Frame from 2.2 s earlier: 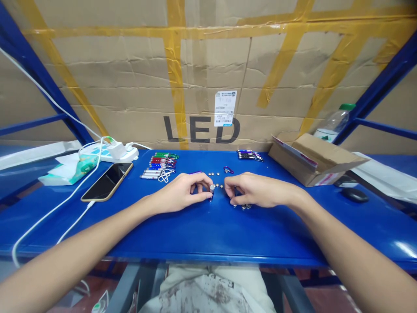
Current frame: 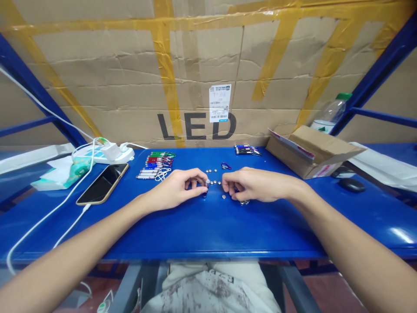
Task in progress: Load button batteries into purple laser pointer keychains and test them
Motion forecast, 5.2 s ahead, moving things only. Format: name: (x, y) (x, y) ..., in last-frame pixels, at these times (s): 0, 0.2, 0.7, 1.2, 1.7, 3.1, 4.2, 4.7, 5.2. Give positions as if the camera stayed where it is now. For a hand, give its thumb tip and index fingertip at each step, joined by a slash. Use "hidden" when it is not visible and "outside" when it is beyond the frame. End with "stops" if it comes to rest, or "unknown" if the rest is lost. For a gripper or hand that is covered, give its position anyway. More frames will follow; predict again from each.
right hand: (238, 197)/(230, 196) (235, 195)/(226, 195) (230, 190)/(226, 191) (245, 202)/(237, 197) (238, 195)/(236, 194) (237, 196)/(234, 192) (230, 187)/(228, 185) (224, 187)/(220, 183) (213, 188)/(214, 184)

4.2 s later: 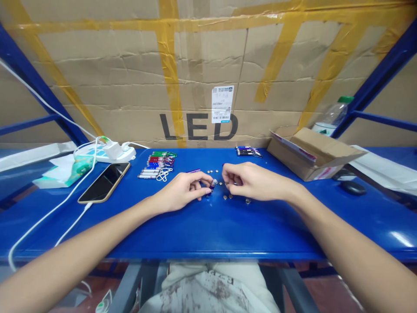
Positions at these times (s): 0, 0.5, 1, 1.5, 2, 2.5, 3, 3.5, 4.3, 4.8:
silver button battery: hidden hidden hidden hidden hidden (230, 197) (230, 197) (225, 193) (216, 186) (215, 186)
right hand: (231, 188)/(230, 186) (226, 188)/(222, 184) (215, 189)/(216, 184) (214, 189)/(215, 185) (215, 189)/(216, 185) (217, 187)/(218, 182) (234, 194)/(230, 192) (236, 198)/(234, 198) (220, 188)/(219, 185) (219, 190)/(218, 187)

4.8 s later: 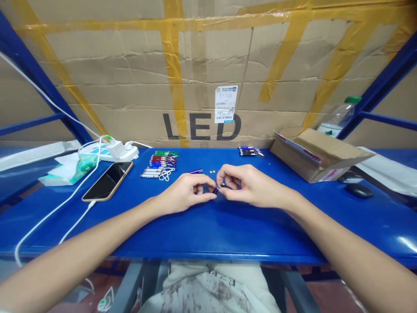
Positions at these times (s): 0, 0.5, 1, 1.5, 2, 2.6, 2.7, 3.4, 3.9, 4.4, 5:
purple laser pointer body: (215, 190) (214, 189) (214, 188) (215, 189) (213, 185) (214, 186) (214, 186) (207, 179) (207, 181) (210, 184) (209, 175)
laser pointer end cap with ring: (251, 203) (251, 203) (251, 203) (251, 203) (238, 193) (224, 181) (222, 181) (218, 176) (218, 179) (218, 183) (216, 175)
silver button battery: (228, 198) (228, 198) (219, 185) (219, 185) hidden hidden hidden hidden hidden hidden hidden
left hand: (216, 197)/(215, 193) (215, 194)/(217, 188) (215, 194)/(216, 188) (215, 195)/(217, 190) (213, 191)/(216, 186) (214, 192)/(216, 188) (214, 192)/(216, 187) (211, 183)/(212, 179) (212, 184)/(211, 180) (210, 187)/(207, 185) (209, 178)/(211, 177)
right hand: (222, 190)/(220, 188) (231, 194)/(228, 192) (226, 185)/(224, 183) (223, 189)/(223, 188) (242, 201)/(246, 199) (223, 175)/(224, 177) (222, 175)/(222, 177) (221, 178)/(219, 174) (219, 178)/(218, 174) (214, 186)/(223, 178) (215, 174)/(218, 177)

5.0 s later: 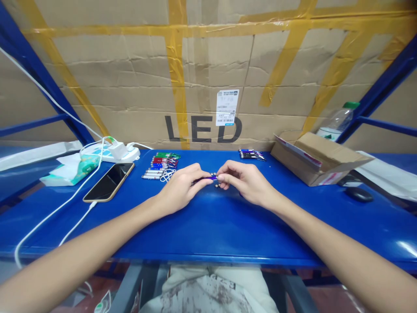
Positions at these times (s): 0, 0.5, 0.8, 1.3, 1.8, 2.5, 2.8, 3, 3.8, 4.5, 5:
purple carabiner clip: (246, 195) (246, 195) (246, 195) (246, 195) (246, 195) (230, 181) (223, 175) (222, 175) (217, 177) (219, 174) (217, 177)
left hand: (210, 180)/(213, 179) (211, 182)/(212, 184) (211, 186)/(209, 183) (211, 181)/(212, 183) (211, 179)/(211, 178) (211, 180)/(212, 180) (212, 181)/(212, 180) (212, 181)/(212, 178) (215, 189)/(215, 183) (213, 185)/(211, 179) (213, 185)/(211, 179)
right hand: (217, 176)/(219, 179) (219, 180)/(219, 187) (213, 182)/(222, 189) (219, 180)/(221, 187) (236, 189)/(244, 190) (232, 188)/(239, 191) (225, 177)/(224, 178) (222, 180)/(218, 175) (219, 183)/(211, 179) (221, 174)/(209, 166) (219, 182)/(211, 177)

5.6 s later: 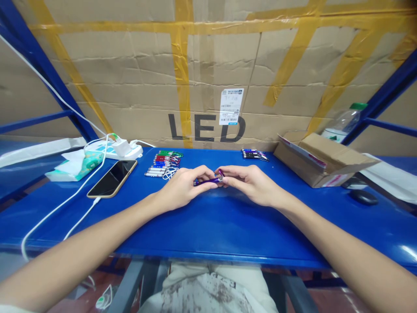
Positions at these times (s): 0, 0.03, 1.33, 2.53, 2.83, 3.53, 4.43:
purple laser pointer body: (207, 181) (207, 181) (205, 183) (209, 205) stops
purple laser pointer body: hidden hidden hidden (198, 172) (201, 175) (209, 182) (210, 185)
purple carabiner clip: (220, 174) (220, 174) (215, 172) (230, 211) stops
laser pointer end cap with ring: (220, 179) (220, 179) hidden (221, 206) stops
left hand: (216, 186)/(216, 179) (216, 186)/(216, 179) (213, 177)/(213, 174) (217, 211)/(213, 205) (212, 184)/(212, 186) (212, 181)/(211, 177) (213, 184)/(212, 181)
right hand: (222, 179)/(216, 183) (222, 179)/(217, 184) (224, 181)/(212, 176) (224, 204)/(239, 207) (228, 181)/(225, 182) (224, 185)/(221, 190) (226, 185)/(220, 187)

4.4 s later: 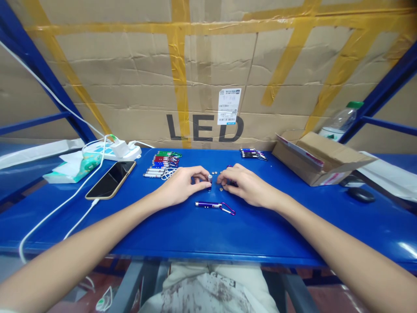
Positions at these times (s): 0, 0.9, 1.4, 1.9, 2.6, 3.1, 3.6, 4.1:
right hand: (224, 185)/(219, 187) (226, 186)/(219, 187) (227, 187)/(222, 189) (230, 189)/(222, 184) (222, 184)/(212, 166) (222, 182)/(212, 165) (221, 182)/(212, 165) (225, 187)/(214, 177)

